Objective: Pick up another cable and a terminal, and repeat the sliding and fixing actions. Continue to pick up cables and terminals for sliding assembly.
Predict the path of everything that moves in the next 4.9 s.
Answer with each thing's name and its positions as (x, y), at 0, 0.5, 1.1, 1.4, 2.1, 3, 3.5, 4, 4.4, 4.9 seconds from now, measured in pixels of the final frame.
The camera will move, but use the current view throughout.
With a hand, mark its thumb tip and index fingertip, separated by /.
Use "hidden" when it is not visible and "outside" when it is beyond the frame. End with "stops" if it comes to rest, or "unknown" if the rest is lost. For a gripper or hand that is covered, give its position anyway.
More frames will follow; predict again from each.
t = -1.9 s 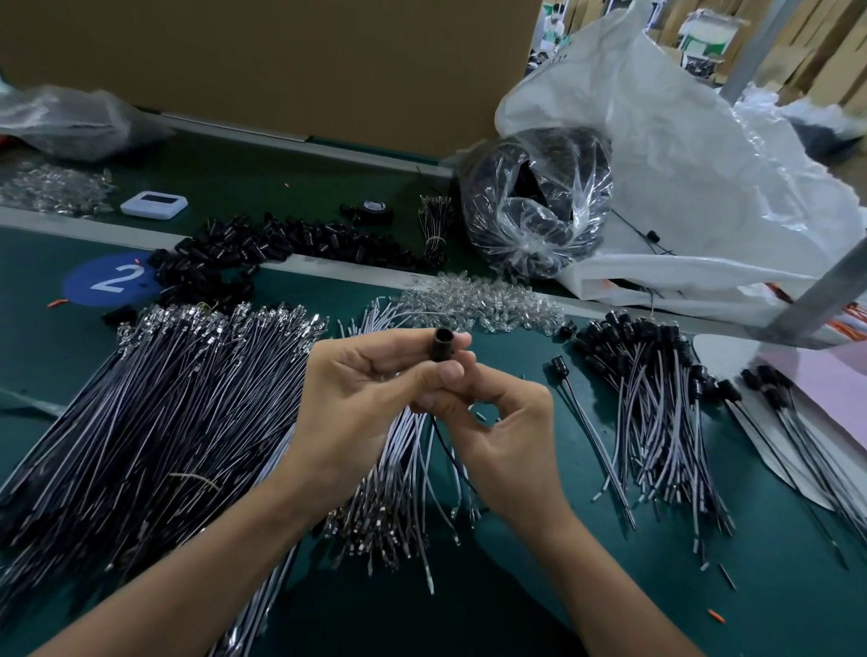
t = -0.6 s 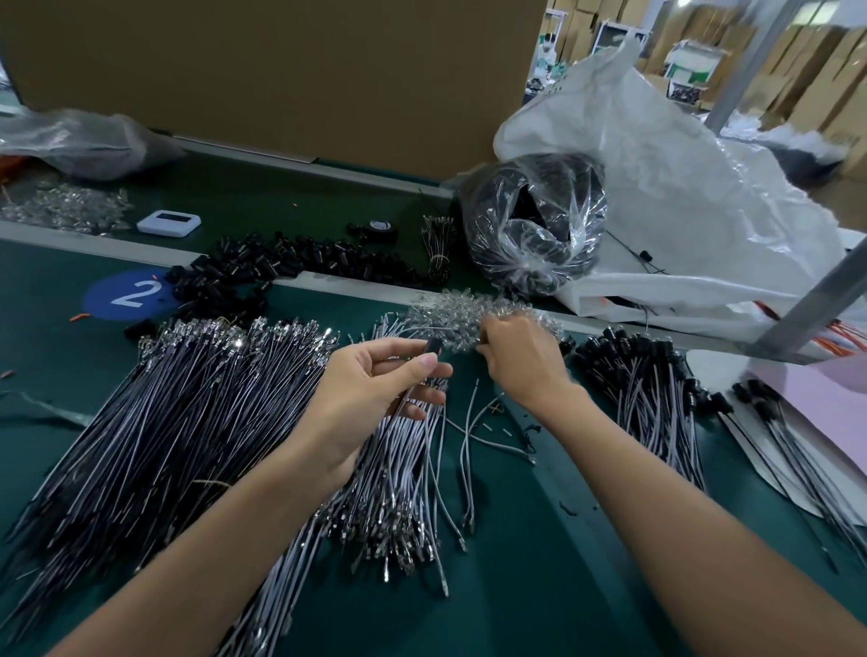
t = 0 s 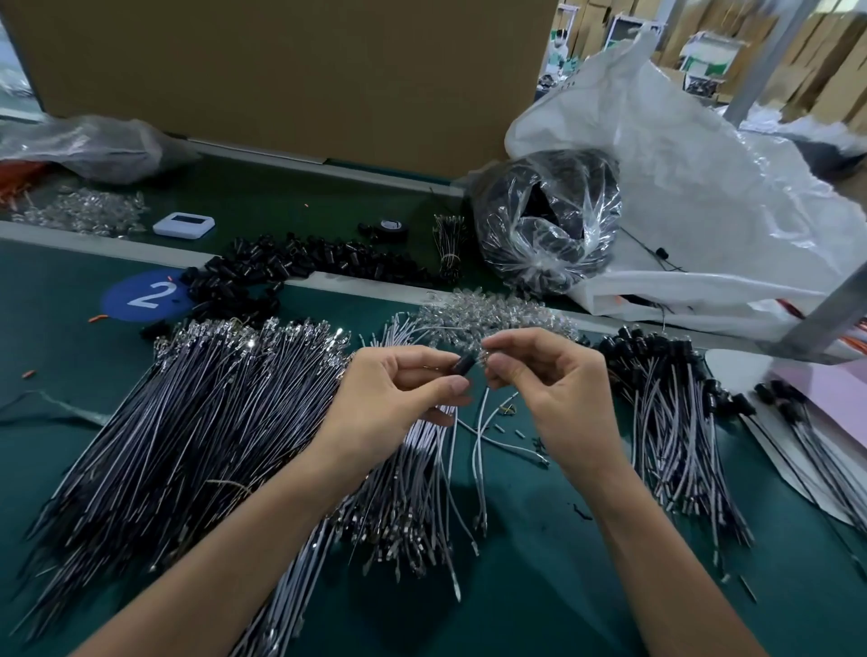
black socket with attached wires: (463, 363) (462, 372) (472, 378) (477, 389) (481, 376) hidden hidden hidden (589, 389) (589, 389)
small clear plastic insert: (481, 355) (480, 361) (487, 372) hidden hidden hidden hidden hidden hidden hidden
gray cable with metal terminal: (501, 444) (501, 444) (501, 444) (501, 444) (501, 444) (508, 447) (493, 418) (475, 384) (532, 352) (541, 368)
gray cable with metal terminal: (480, 458) (480, 458) (480, 458) (480, 458) (480, 458) (480, 458) (472, 492) (464, 528) (457, 516) (476, 515)
left hand: (466, 387)/(468, 366) (464, 389)/(470, 369) (467, 397)/(470, 378) (472, 408)/(480, 387) (478, 393)/(489, 376) (408, 312)/(424, 323) (479, 435)/(489, 373) (461, 424)/(468, 417) (456, 378)/(464, 364) (465, 414)/(480, 382)
right hand: (487, 361)/(482, 344) (486, 363)/(481, 351) (486, 378)/(481, 359) (493, 385)/(487, 375) (488, 373)/(484, 362) (502, 437)/(504, 432) (465, 392)/(466, 390) (499, 354)/(496, 344) (605, 317)/(604, 316) (624, 318)/(625, 317)

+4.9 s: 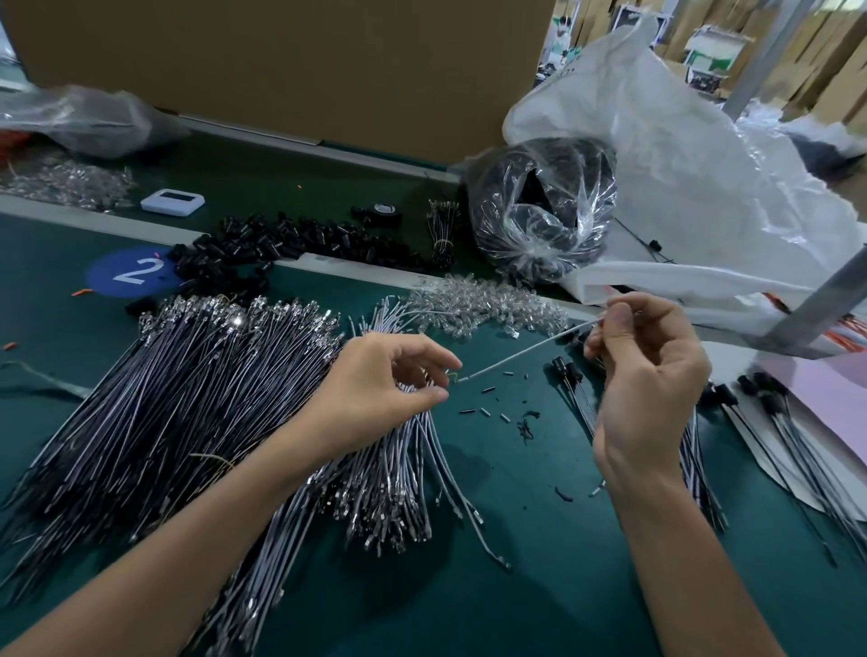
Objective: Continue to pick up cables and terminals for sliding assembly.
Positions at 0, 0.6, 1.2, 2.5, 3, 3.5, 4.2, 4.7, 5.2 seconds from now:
gray cable with metal terminal: (526, 351) (514, 347) (473, 371) (483, 363) (498, 351) (495, 356) (491, 360) (489, 361) (485, 365)
black cable with metal terminal: hidden hidden hidden hidden hidden (307, 287) (310, 323) (201, 363) (197, 369)
left hand: (451, 396)/(466, 364) (444, 365)/(460, 350) (449, 365)/(464, 354) (309, 375)/(309, 352) (271, 289)/(291, 271) (272, 271)/(307, 273) (280, 313)/(319, 308) (335, 341)/(326, 348) (303, 348)/(322, 357)
right hand: (610, 304)/(611, 302) (572, 330)/(565, 324) (478, 375)/(458, 365) (492, 371)/(485, 380) (508, 360)/(495, 364) (506, 364)/(492, 366) (500, 367)/(488, 370) stops

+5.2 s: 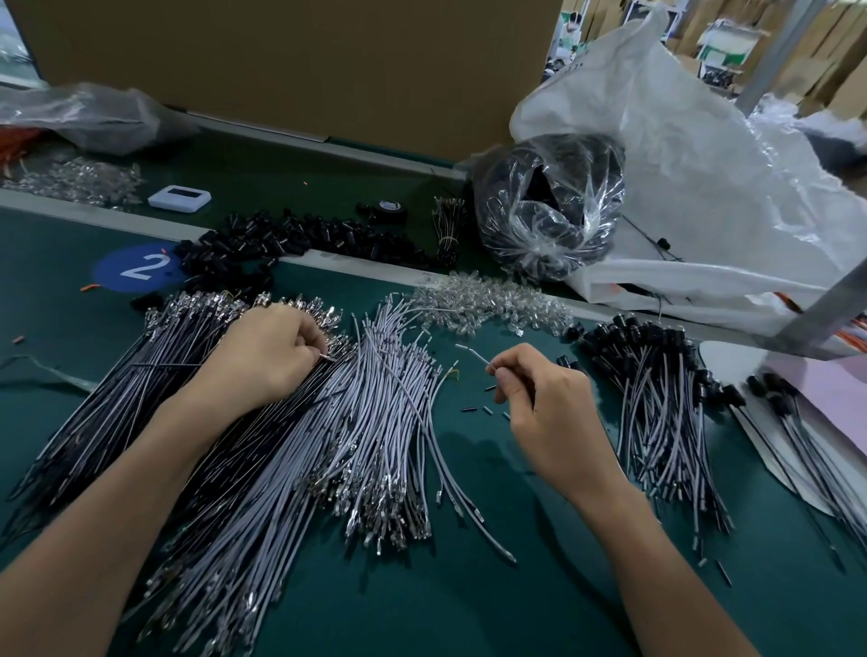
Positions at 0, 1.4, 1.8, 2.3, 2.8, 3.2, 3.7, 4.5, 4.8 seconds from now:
gray cable with metal terminal: (488, 363) (468, 389) (472, 389) (477, 385) (500, 375) (521, 365) (506, 350) (503, 339) (507, 338)
black cable with metal terminal: (201, 364) (379, 384) (382, 389) (404, 402) (498, 308) (430, 326) (491, 425) (493, 342) (496, 341)
left hand: (306, 345)/(324, 353) (437, 388)/(431, 388) (435, 383)/(434, 392) (431, 346)/(436, 350) (346, 301)/(300, 241) (397, 280)/(436, 297) (494, 371)/(508, 396) (269, 289)/(272, 273) (270, 272)/(278, 272)
right hand: (497, 370)/(488, 372) (434, 389)/(439, 404) (432, 386)/(440, 398) (435, 382)/(445, 396) (587, 314)/(582, 323) (488, 356)/(482, 361) (506, 349)/(479, 352) (502, 349)/(492, 341) (505, 347)/(494, 341)

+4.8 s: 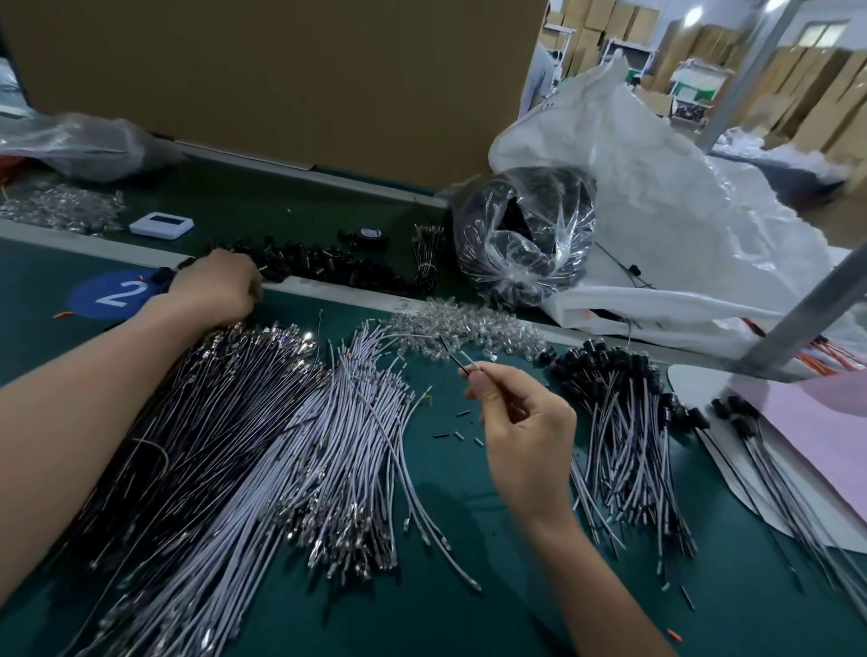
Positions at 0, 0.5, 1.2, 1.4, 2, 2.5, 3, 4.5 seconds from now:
gray cable with metal terminal: (474, 366) (481, 361) (470, 362) (467, 370) (464, 377) (474, 370) (463, 377) (450, 384)
black cable with metal terminal: (463, 368) (462, 367) (462, 371) (458, 372) (452, 375) (455, 379) (453, 387) (391, 347)
black cylindrical socket: hidden (385, 362) (404, 359) (408, 361) (403, 368) (421, 380) (434, 387) (417, 358)
left hand: (247, 299)/(256, 298) (381, 356)/(383, 354) (409, 373)/(412, 344) (414, 374)/(421, 347) (413, 377)/(425, 349) (428, 392)/(437, 353) (439, 402)/(446, 357) (401, 361)/(399, 341)
right hand: (472, 374)/(461, 368) (474, 373)/(469, 361) (469, 378)/(473, 356) (468, 381)/(469, 357) (469, 382)/(466, 360) (468, 379)/(471, 360) (453, 390)/(456, 370) (457, 389)/(456, 391)

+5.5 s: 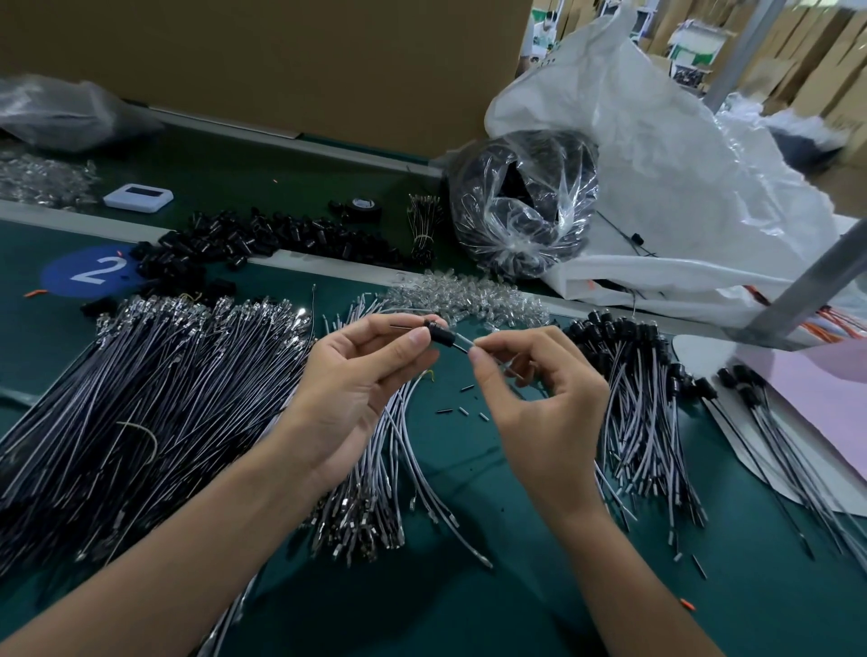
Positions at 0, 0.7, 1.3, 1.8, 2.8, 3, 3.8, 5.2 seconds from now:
gray cable with metal terminal: (469, 343) (466, 352) (440, 343) (403, 322) (464, 444) (437, 379) (444, 401) (440, 408)
black cable with metal terminal: (459, 348) (423, 331) (431, 346) (398, 326) (476, 452) (446, 382) (463, 427) (477, 442)
black cylindrical socket: (440, 335) (452, 348) (459, 359) (460, 360) (446, 359) (426, 332) (428, 341) (432, 362)
left hand: (418, 342)/(426, 326) (431, 350)/(434, 336) (445, 358)/(454, 343) (329, 276)/(336, 266) (454, 362)/(460, 348) (432, 337)/(441, 319) (422, 324)/(434, 308) (436, 348)/(433, 336)
right hand: (475, 349)/(477, 350) (464, 356)/(473, 340) (449, 368)/(457, 345) (449, 369)/(465, 360) (430, 378)/(447, 324) (425, 387)/(423, 392) (431, 377)/(437, 374) (428, 383)/(426, 377)

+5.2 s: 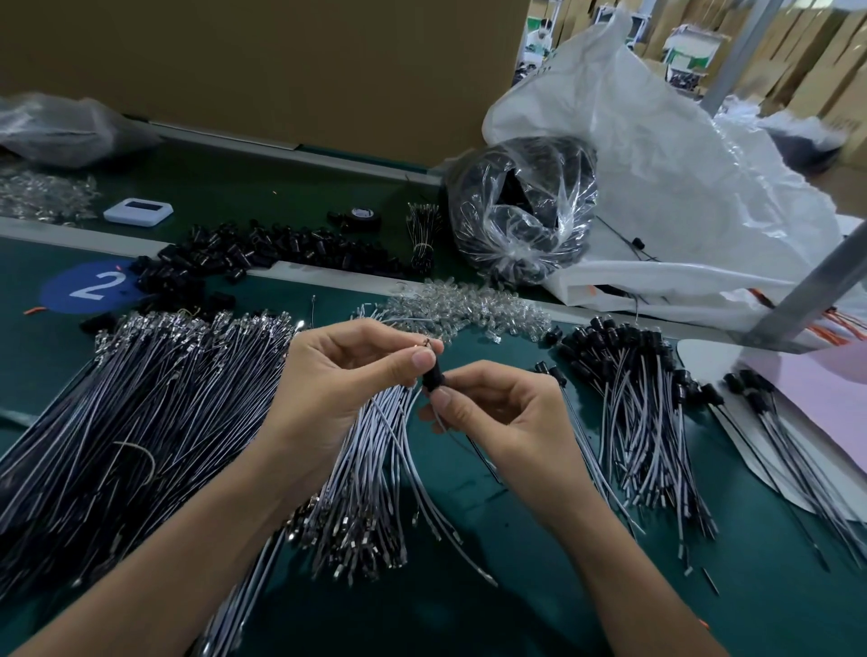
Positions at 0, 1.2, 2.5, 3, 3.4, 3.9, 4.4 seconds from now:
black cylindrical socket: (432, 375) (442, 378) (440, 378) (438, 378) (436, 374) (449, 367) (447, 364)
left hand: (435, 362)/(433, 349) (443, 373)/(441, 353) (448, 372)/(436, 350) (436, 372)/(437, 352) (436, 367)/(437, 348) (462, 399)/(467, 357) (458, 393)/(464, 358)

